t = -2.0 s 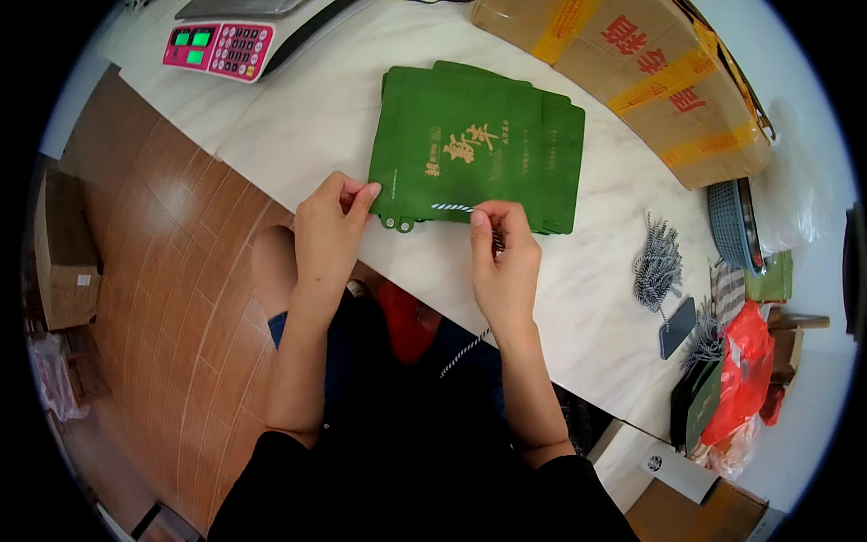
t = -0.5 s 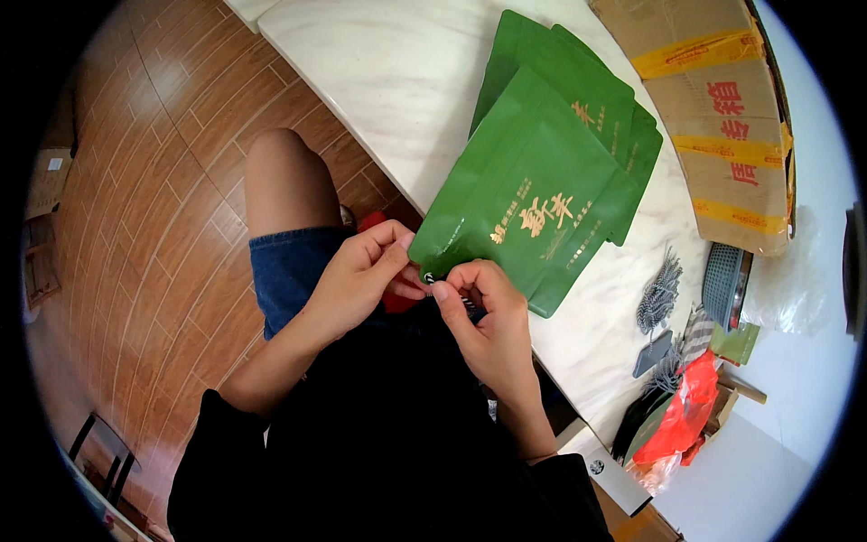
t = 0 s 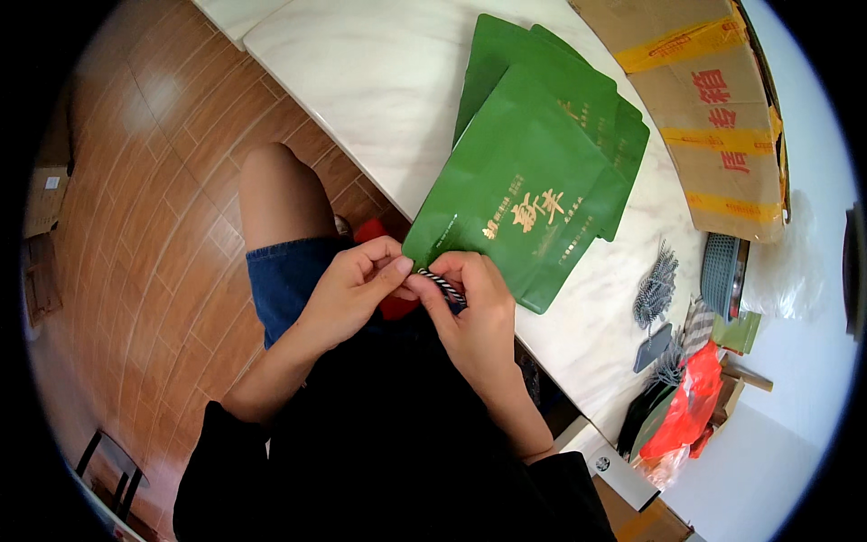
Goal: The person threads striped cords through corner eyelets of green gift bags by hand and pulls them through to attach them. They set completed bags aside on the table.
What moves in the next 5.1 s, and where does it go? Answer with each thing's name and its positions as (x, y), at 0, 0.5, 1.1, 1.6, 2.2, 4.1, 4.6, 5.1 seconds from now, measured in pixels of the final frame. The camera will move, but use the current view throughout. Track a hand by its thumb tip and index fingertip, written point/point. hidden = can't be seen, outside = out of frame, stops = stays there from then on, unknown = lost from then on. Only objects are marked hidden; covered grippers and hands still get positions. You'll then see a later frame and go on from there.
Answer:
green gift bag with gold lettering: (523, 192) (555, 172) (552, 166) (552, 166) (552, 166) (552, 166) (552, 176) (380, 169)
black and white striped cord: (442, 283) (438, 194) (424, 213) (409, 205) (408, 207) (434, 223) (437, 285) (292, 345)
left hand: (409, 260)/(418, 266) (386, 278)/(398, 268) (379, 277)/(390, 280) (377, 277)/(387, 285) (361, 267)/(372, 274) (413, 282)/(420, 299) (450, 180)/(466, 222) (211, 213)/(237, 244)
right hand: (420, 278)/(441, 270) (444, 189)/(461, 184) (464, 247)/(476, 240) (386, 256)/(391, 227) (402, 263)/(384, 261) (418, 303)/(434, 294) (435, 385)/(430, 376) (367, 420)/(354, 408)

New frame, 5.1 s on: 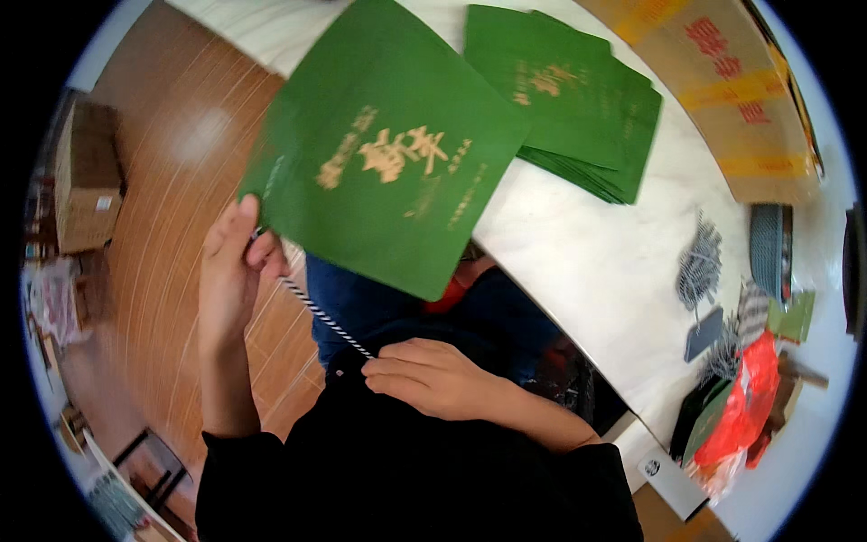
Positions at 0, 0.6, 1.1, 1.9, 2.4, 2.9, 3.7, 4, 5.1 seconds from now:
green gift bag with gold lettering: (382, 149) (362, 260) (364, 248) (343, 234) (358, 228) (346, 230) (350, 228) (357, 228) (363, 234)
black and white striped cord: (314, 308) (299, 318) (298, 307) (283, 273) (295, 291) (298, 287) (297, 276) (309, 277) (328, 286)
left hand: (248, 194)/(270, 221) (301, 265)/(307, 269) (296, 277)/(299, 271) (284, 302)/(279, 291) (293, 293)/(290, 285) (301, 289)/(301, 283) (299, 284)/(312, 281) (306, 282)/(316, 280) (299, 272)/(310, 266)
right hand: (387, 392)/(375, 377) (308, 373)/(310, 370) (308, 356)/(309, 354) (266, 235)/(271, 231) (259, 239)/(260, 231) (302, 294)/(307, 284) (315, 285)/(306, 272) (313, 285)/(314, 277) (358, 292)/(360, 313)

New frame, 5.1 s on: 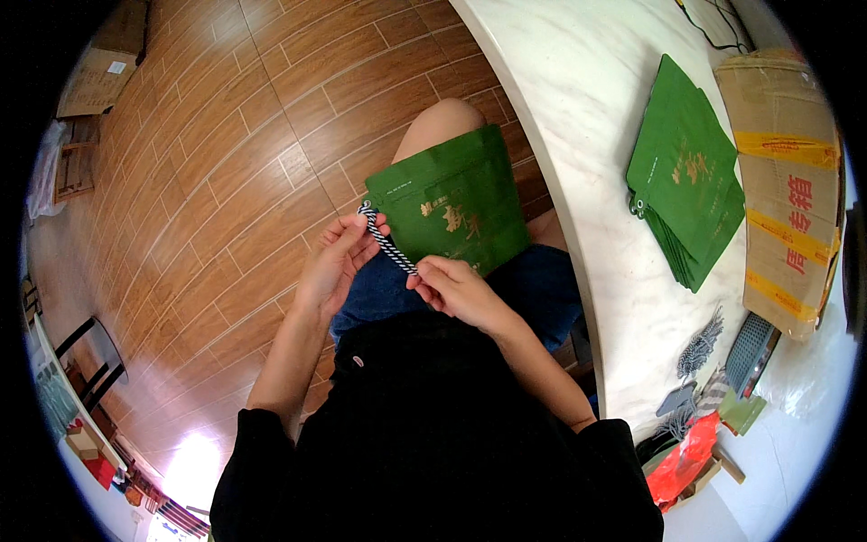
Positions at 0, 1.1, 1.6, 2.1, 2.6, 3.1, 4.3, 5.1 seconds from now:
green gift bag with gold lettering: (452, 206) (470, 205) (466, 206) (453, 185) (423, 204) (427, 208) (434, 200) (433, 199)
black and white striped cord: (387, 245) (394, 226) (402, 236) (422, 246) (429, 234) (426, 255) (399, 265) (412, 274)
left hand: (358, 218)/(371, 214) (380, 235)/(385, 216) (376, 228)/(381, 215) (387, 235)/(402, 221) (373, 249)/(392, 224) (376, 251)/(384, 241) (387, 274)/(387, 260) (383, 277)/(386, 265)
right hand: (420, 264)/(414, 286) (400, 230)/(405, 235) (423, 254)/(424, 272) (416, 254)/(425, 226) (467, 241)/(457, 224) (456, 242)/(456, 222) (406, 276)/(416, 271) (409, 285)/(421, 281)

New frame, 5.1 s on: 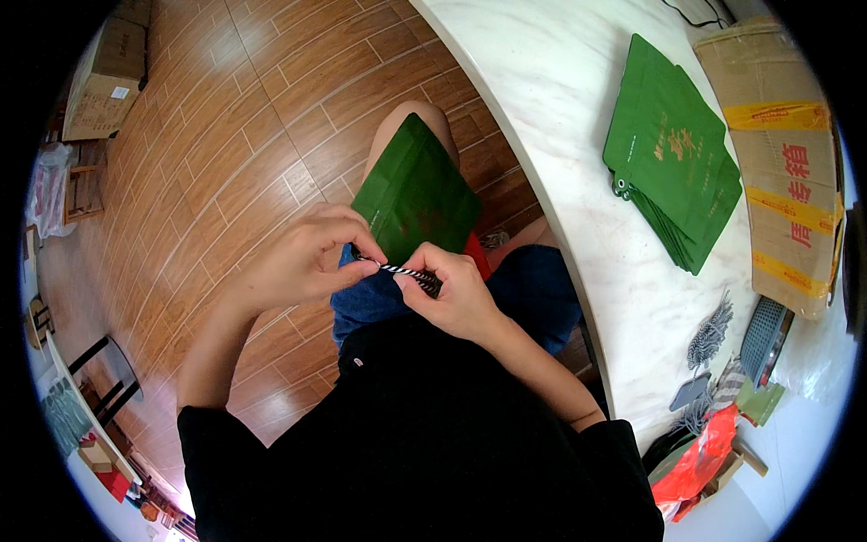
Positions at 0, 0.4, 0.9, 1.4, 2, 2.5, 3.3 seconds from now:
green gift bag with gold lettering: (415, 198) (416, 199) (417, 196) (420, 201) (424, 206) (415, 234) (691, 442)
black and white striped cord: (400, 271) (400, 274) (383, 265) (380, 252) (367, 248) (317, 282) (702, 379)
left hand: (371, 274)/(373, 263) (376, 276)/(369, 266) (371, 276)/(385, 252) (336, 233)/(358, 229) (345, 205)/(360, 190) (316, 228)/(333, 212) (644, 419)/(648, 405)
right hand: (398, 283)/(410, 279) (398, 285)/(412, 280) (402, 273)/(402, 278) (471, 196)/(485, 182) (502, 203)/(495, 201) (505, 244)/(491, 231) (658, 456)/(651, 441)

